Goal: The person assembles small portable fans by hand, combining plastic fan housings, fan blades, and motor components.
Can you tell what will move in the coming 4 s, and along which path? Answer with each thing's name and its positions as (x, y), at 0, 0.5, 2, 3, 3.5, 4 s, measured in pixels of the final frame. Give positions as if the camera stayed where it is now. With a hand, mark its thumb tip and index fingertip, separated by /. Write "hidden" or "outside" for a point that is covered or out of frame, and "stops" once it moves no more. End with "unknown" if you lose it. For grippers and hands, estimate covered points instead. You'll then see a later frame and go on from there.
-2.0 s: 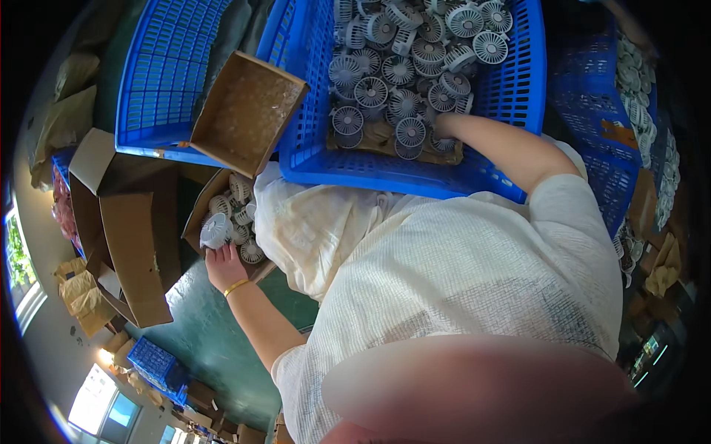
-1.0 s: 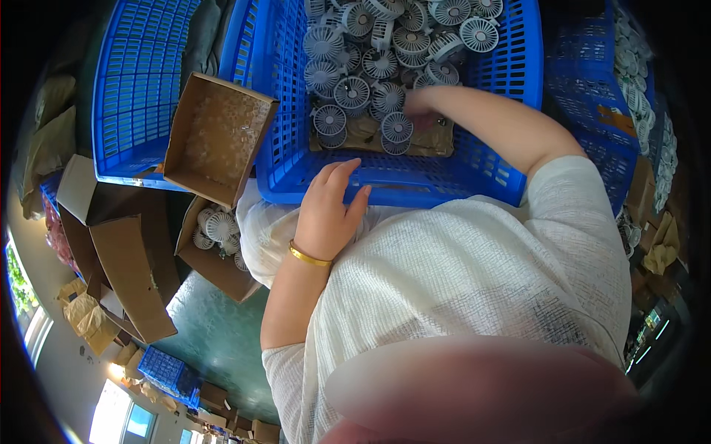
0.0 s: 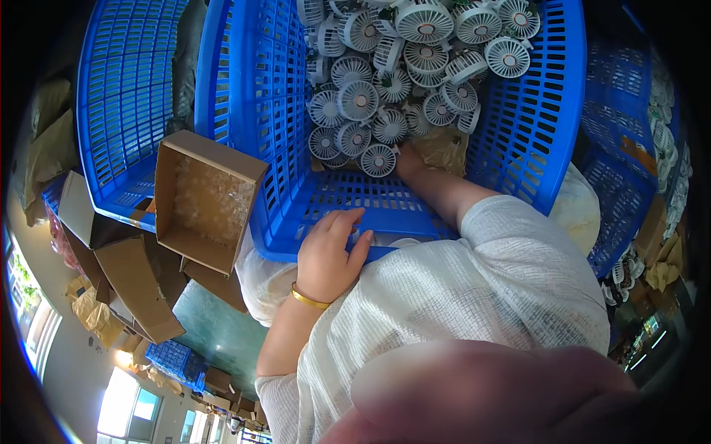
right hand: (391, 155)/(394, 150) (412, 163)/(411, 154) (391, 159)/(390, 154) (422, 122)/(426, 122) (410, 131)/(416, 128) (416, 113)/(418, 96)

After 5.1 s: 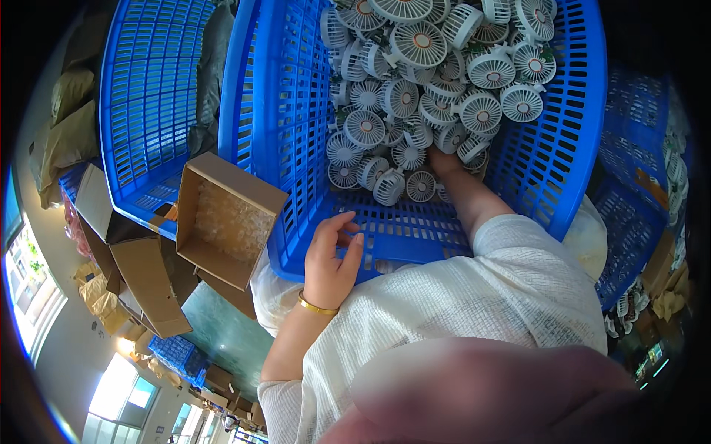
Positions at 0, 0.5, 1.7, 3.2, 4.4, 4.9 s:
small white fan head: hidden hidden hidden (313, 224) (330, 233) (332, 234)
left hand: (362, 239)/(354, 216) (362, 242)/(355, 218) (263, 256)/(237, 246) (289, 301)/(250, 278) (301, 305)/(265, 276) (306, 305)/(271, 274)
right hand: (425, 143)/(426, 125) (425, 150)/(426, 136) (231, 200)/(225, 198) (248, 191)/(238, 187) (270, 285)/(261, 277) (274, 289)/(267, 279)

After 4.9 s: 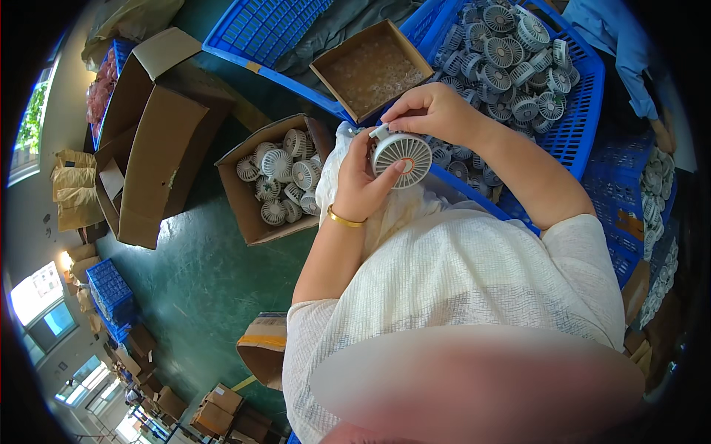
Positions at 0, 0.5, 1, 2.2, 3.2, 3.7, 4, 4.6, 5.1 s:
small white fan head: (401, 160) (400, 164) (396, 172) (288, 211) stops
small white fan head: hidden hidden hidden hidden (387, 163) (394, 159) (398, 163) (400, 168) (396, 175)
left hand: (404, 165)/(381, 130) (400, 168)/(384, 132) (398, 173)/(385, 139) (285, 172)/(260, 167) (384, 158)/(360, 130) (394, 152)/(367, 127) (400, 156)/(372, 129) (405, 165)/(378, 135) (405, 177)/(365, 154)
right hand: (396, 128)/(388, 121) (401, 131)/(390, 124) (388, 142)/(382, 136) (437, 168)/(440, 151) (401, 66)/(393, 63) (391, 124)/(381, 117) (389, 133)/(378, 127) (391, 143)/(378, 137) (394, 152)/(385, 142)

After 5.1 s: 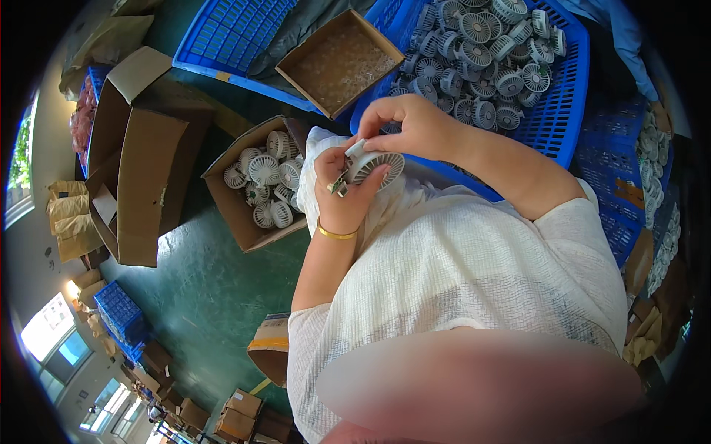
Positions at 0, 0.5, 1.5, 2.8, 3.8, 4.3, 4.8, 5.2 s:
small white fan head: (377, 169) (381, 171) (380, 168) (292, 178) stops
small white fan head: hidden hidden hidden hidden (402, 149) (399, 143) (409, 136) (397, 134)
left hand: (387, 169)/(342, 151) (391, 172)/(347, 150) (391, 169)/(354, 148) (252, 194)/(239, 199) (404, 146)/(394, 125) (395, 135)/(382, 122) (408, 140)/(388, 123) (401, 144)/(374, 112)
right hand: (371, 146)/(360, 137) (377, 149)/(364, 143) (380, 148)/(370, 141) (416, 144)/(422, 122) (410, 104)/(391, 82) (354, 59)/(349, 60) (350, 53)/(337, 47) (429, 94)/(420, 83)

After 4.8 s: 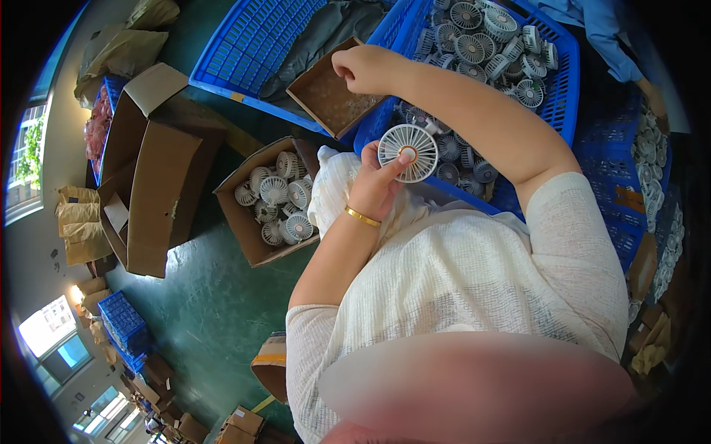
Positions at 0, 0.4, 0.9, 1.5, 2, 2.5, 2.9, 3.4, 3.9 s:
small white fan head: (408, 153) (396, 151) (403, 155) (402, 158) (271, 196) (275, 202) (280, 207) stops
small white fan head: hidden hidden hidden hidden hidden hidden hidden (423, 133) (375, 172)
left hand: (407, 157)/(389, 142) (400, 160)/(375, 132) (407, 167)/(381, 137) (408, 172)/(377, 140) (275, 201)/(260, 195) (275, 200)/(263, 199) (372, 136)/(365, 122) (411, 162)/(386, 124) (382, 174)/(350, 150)
right hand: (353, 78)/(341, 73) (424, 113)/(416, 103) (414, 125)/(408, 114) (409, 128)/(400, 118) (414, 114)/(414, 112) (413, 124)/(423, 128) (401, 121)/(406, 123) (430, 139)/(430, 101) (358, 91)/(351, 90)

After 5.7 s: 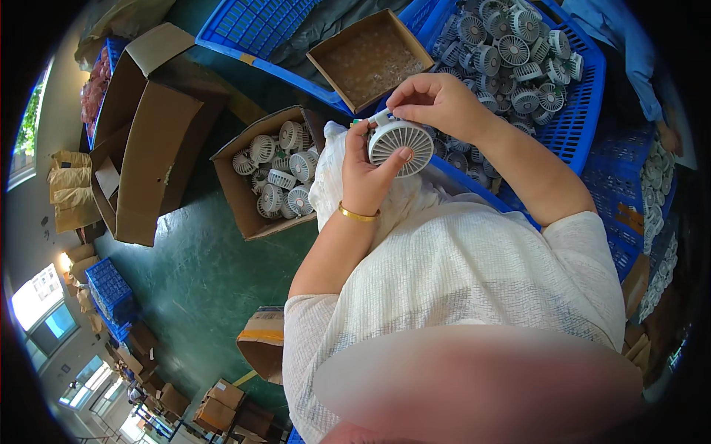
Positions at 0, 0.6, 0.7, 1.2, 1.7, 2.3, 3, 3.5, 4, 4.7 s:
small white fan head: (400, 149) (402, 151) (402, 152) (403, 150) (402, 152) (260, 172) (279, 150) stops
small white fan head: hidden hidden hidden hidden hidden hidden (480, 99) (382, 135) (401, 140) (408, 150)
left hand: (410, 154)/(374, 122) (413, 157)/(379, 126) (414, 157)/(380, 126) (415, 157)/(383, 128) (412, 159)/(380, 130) (251, 177)/(239, 181) (439, 150)/(413, 114) (376, 149)/(340, 119) (392, 148)/(369, 115) (402, 159)/(385, 122)
right hand: (399, 113)/(391, 105) (404, 115)/(395, 109) (405, 117)/(395, 111) (406, 116)/(398, 109) (403, 121)/(393, 114) (467, 112)/(467, 102) (483, 98)/(481, 91) (370, 69)/(368, 60) (382, 86)/(375, 81) (401, 123)/(387, 118)

